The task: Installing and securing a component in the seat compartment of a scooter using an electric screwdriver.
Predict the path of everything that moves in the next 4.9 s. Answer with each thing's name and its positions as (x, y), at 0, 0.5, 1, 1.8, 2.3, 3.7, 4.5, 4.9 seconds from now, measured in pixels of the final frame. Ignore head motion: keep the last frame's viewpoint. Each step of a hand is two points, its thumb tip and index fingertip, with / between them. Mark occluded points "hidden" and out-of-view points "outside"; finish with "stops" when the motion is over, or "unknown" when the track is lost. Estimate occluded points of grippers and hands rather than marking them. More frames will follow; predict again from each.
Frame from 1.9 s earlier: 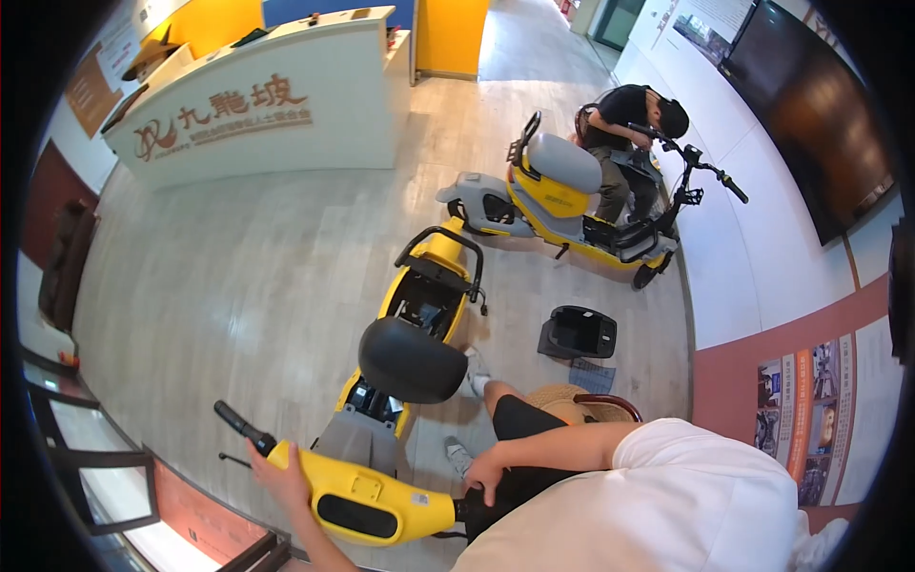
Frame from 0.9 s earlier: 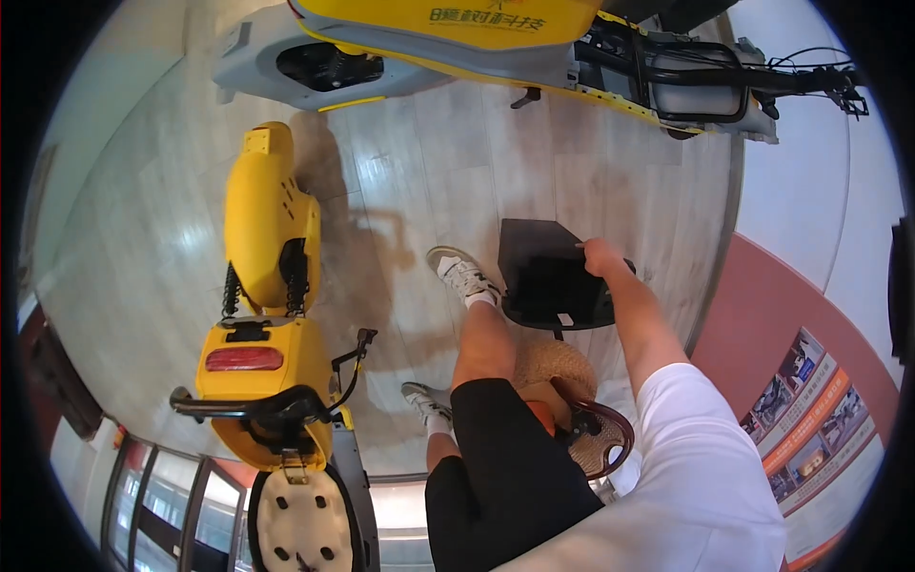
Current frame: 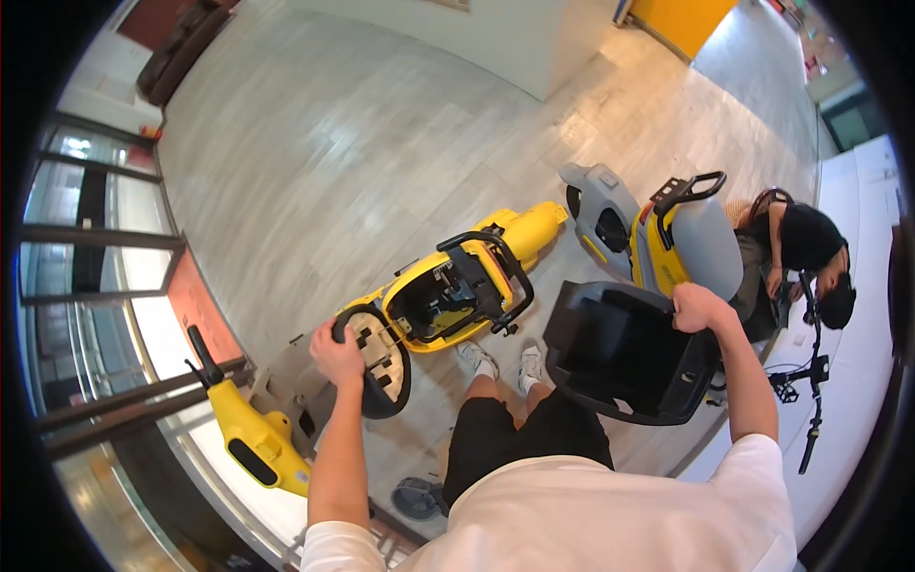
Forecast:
black plastic storage bin: (629, 353) (550, 332) (570, 323) (565, 317) (573, 319) (595, 333) (603, 350) (589, 332)
black hinged scooter seat: (375, 360) (376, 357) (378, 358) (377, 357) (375, 356) (375, 361) (372, 352) (385, 344)
left hand: (346, 327)/(332, 322) (355, 323)/(339, 317) (357, 320)/(340, 316) (352, 319)/(338, 315) (357, 316)/(342, 313) (368, 321)/(351, 313) (336, 338)/(327, 325) (321, 344)/(313, 326)
right hand: (684, 318)/(684, 314) (609, 276)/(600, 267) (638, 305)/(637, 293) (634, 298)/(634, 292) (642, 298)/(638, 284) (655, 299)/(656, 293) (627, 364)/(629, 367) (601, 357)/(597, 361)

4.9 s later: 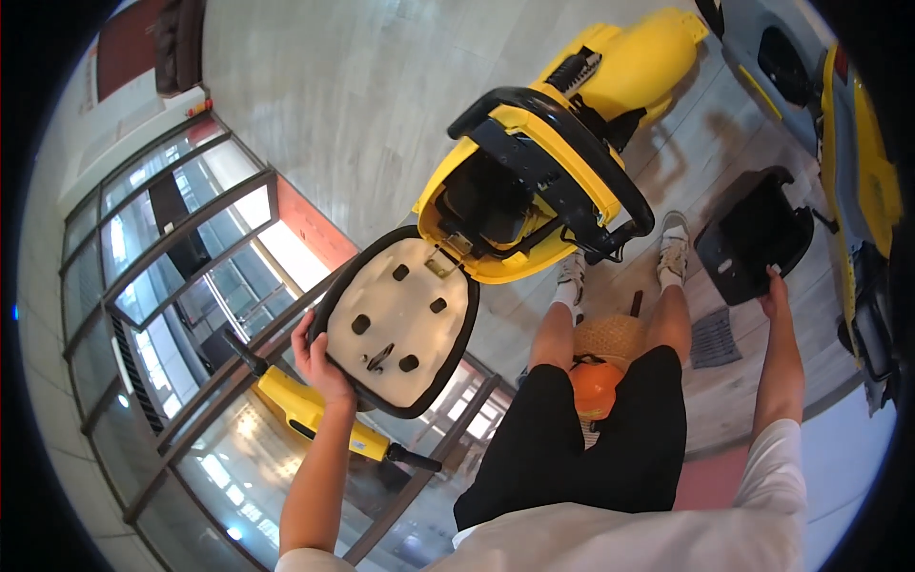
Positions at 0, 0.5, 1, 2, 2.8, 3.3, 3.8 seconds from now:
black hinged scooter seat: (396, 322) (394, 318) (404, 311) (396, 291) (448, 293) (445, 277) (445, 277)
orange helmet: (593, 386) (593, 386) (595, 385) (599, 383) (674, 434) (765, 463) (346, 519)
left hand: (321, 336)/(312, 313) (307, 338)/(303, 313) (330, 318)/(324, 299) (305, 311)/(299, 286) (405, 317)/(366, 287) (463, 496)/(466, 416) (368, 508)/(344, 468)
right hand: (765, 265)/(759, 266) (764, 268)/(758, 269) (690, 368)/(707, 360) (586, 391)/(605, 400) (687, 451)/(687, 451) (744, 553)/(774, 485) (375, 559)/(421, 514)

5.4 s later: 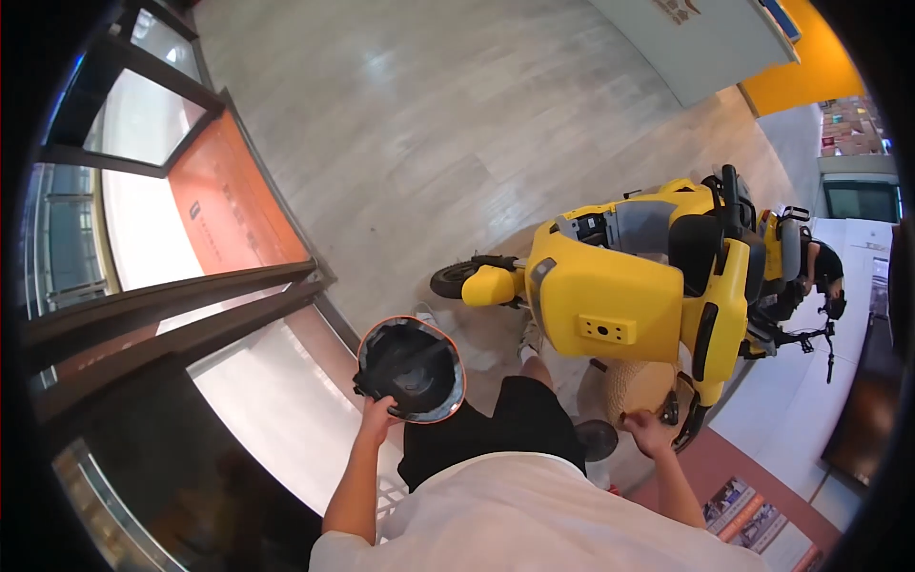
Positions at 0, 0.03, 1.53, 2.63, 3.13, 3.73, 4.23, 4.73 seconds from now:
orange helmet: (410, 369) (407, 368) (569, 454) (508, 380) (528, 384) (541, 338) (547, 325) hidden
gray basket with tinted lid: (593, 443) (593, 443) (593, 443) (593, 443) (593, 443) (541, 442) (536, 446) (570, 491)
left hand: (393, 400)/(388, 383) (389, 400)/(384, 383) (547, 459)/(554, 452) (510, 369)/(509, 364) (521, 381)/(524, 370) (537, 334)/(537, 325) (528, 328)/(525, 318) (557, 462)/(555, 449)
right hand: (627, 422)/(631, 418) (623, 439)/(627, 435) (633, 467)/(629, 455) (550, 468)/(543, 457) (511, 472)/(505, 470) (513, 448)/(503, 448) (489, 452)/(488, 453) (507, 494)/(510, 494)

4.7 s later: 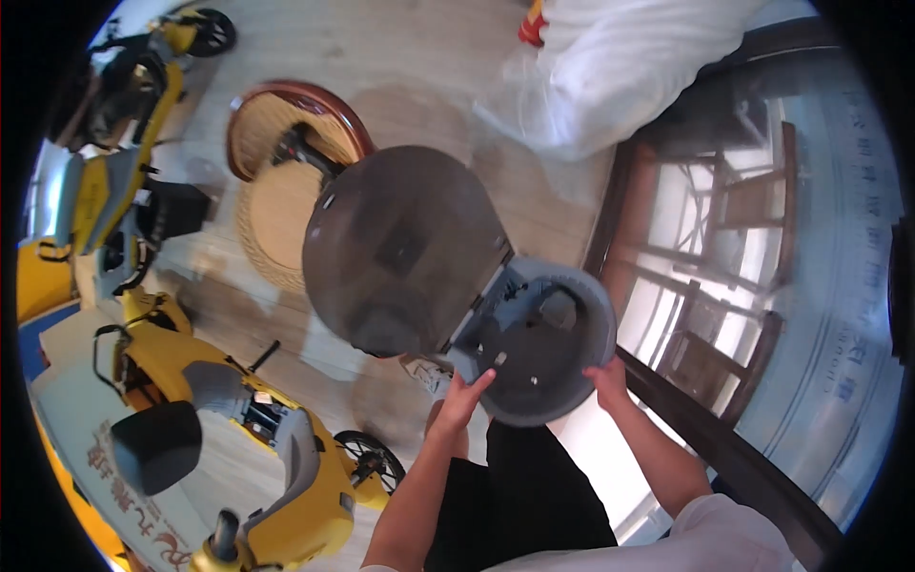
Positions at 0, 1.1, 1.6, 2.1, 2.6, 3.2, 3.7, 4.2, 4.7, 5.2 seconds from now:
gray basket with tinted lid: (532, 343) (399, 554) outside outside outside outside outside (372, 512) hidden hidden
left hand: (489, 375)/(477, 356) outside outside unknown
right hand: (583, 373)/(586, 351) outside/(649, 556) outside outside outside unknown

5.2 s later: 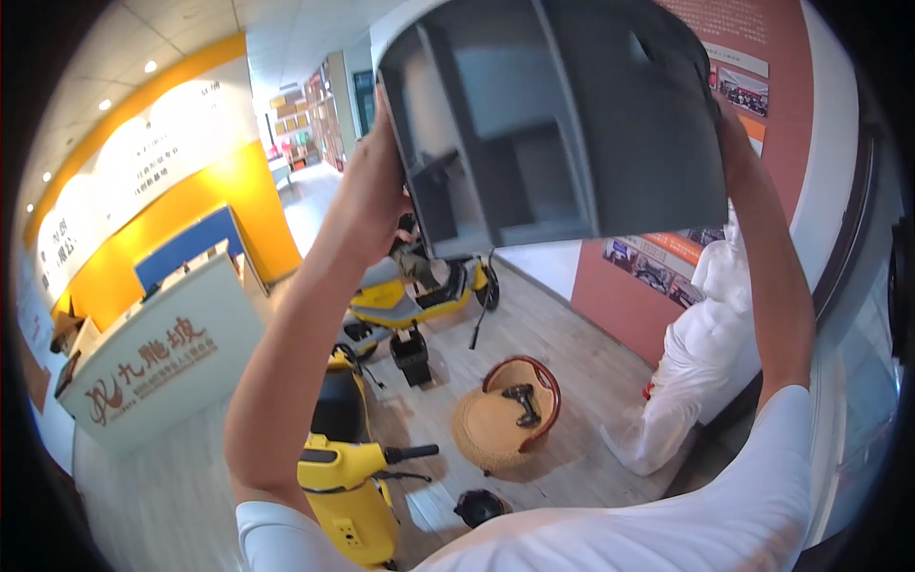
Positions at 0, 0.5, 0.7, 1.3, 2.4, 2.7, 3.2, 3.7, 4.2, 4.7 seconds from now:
gray basket with tinted lid: (550, 126) outside outside outside outside (518, 304) (495, 453) (493, 475) (486, 471) (484, 478)

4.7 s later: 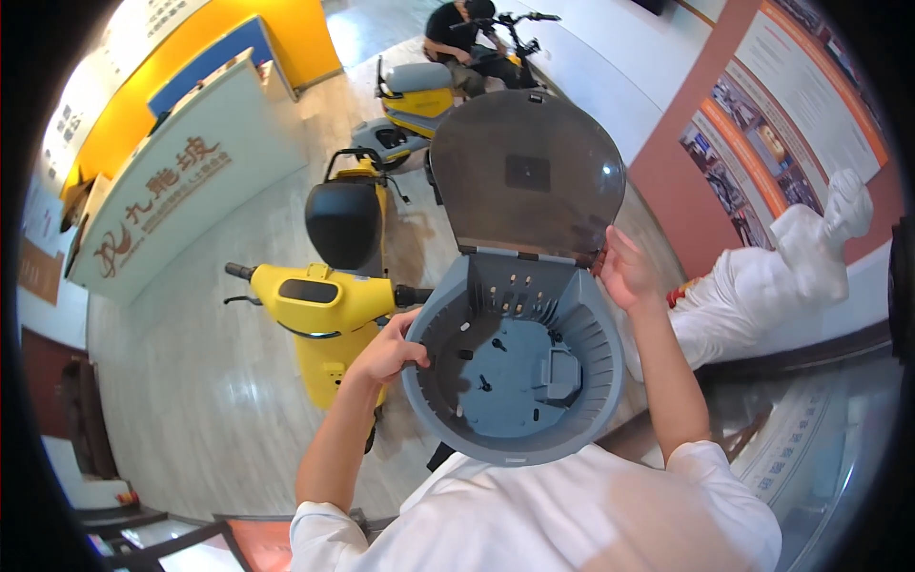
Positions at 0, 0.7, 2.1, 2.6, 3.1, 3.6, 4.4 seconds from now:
gray basket with tinted lid: (512, 360) (491, 423) (315, 472) (301, 460) (284, 442) (287, 452) (291, 465)
left hand: (424, 366)/(448, 321) (413, 468)/(403, 427) (268, 438)/(278, 434) (257, 441)/(264, 438) (258, 409)/(266, 406) unknown
right hand: (611, 232)/(593, 224) (505, 288)/(487, 262) (346, 455)/(340, 423) (332, 440)/(330, 409) (310, 437)/(310, 407) (325, 407)/(314, 412) (359, 385)/(357, 386)

